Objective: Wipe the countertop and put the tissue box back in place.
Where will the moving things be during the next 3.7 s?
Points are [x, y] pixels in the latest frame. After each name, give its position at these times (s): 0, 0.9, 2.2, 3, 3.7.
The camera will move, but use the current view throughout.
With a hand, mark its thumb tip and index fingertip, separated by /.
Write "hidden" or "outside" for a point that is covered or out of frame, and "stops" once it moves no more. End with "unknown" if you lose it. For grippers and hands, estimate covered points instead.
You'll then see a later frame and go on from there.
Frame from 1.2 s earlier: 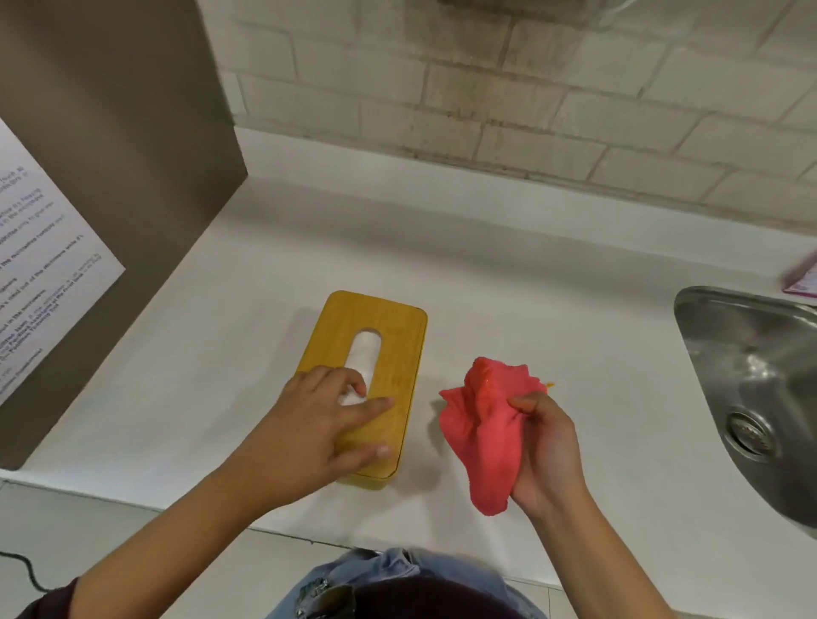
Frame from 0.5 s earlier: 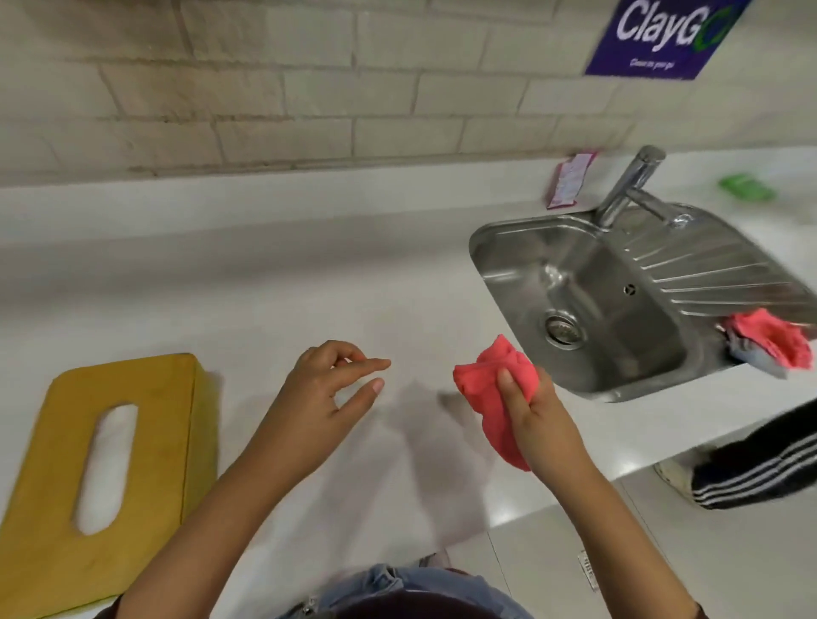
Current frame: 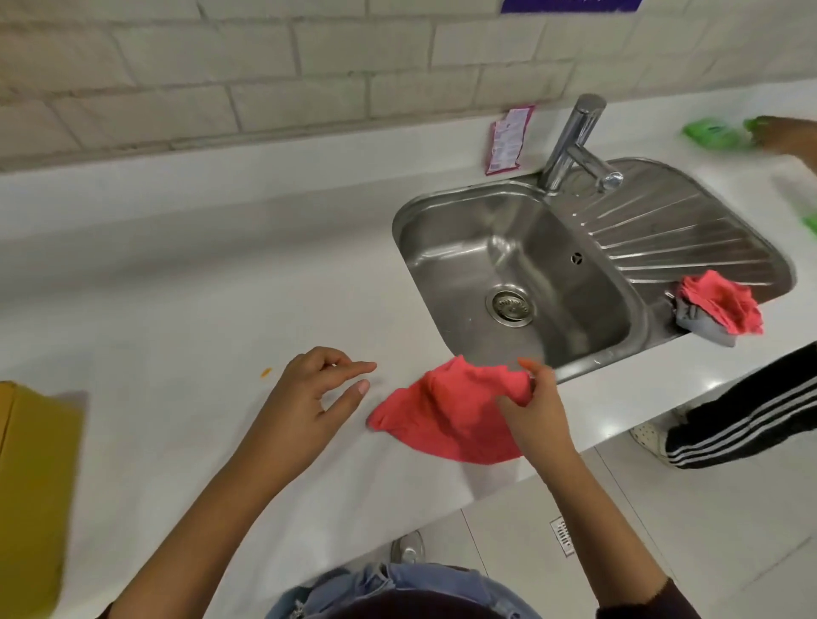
yellow tissue box with wooden lid: [28, 504] [28, 504] outside [193, 241] [223, 216]
pink-red cleaning cloth: [453, 411] [447, 385] [447, 385] [447, 385] hidden
left hand: [363, 383]/[378, 367] [196, 425]/[215, 394] outside [105, 271]/[115, 259] [150, 230]/[154, 230]
right hand: [501, 401]/[516, 362] [305, 414]/[296, 414] [30, 403]/[4, 352] [235, 243]/[253, 233] [270, 214]/[281, 201]

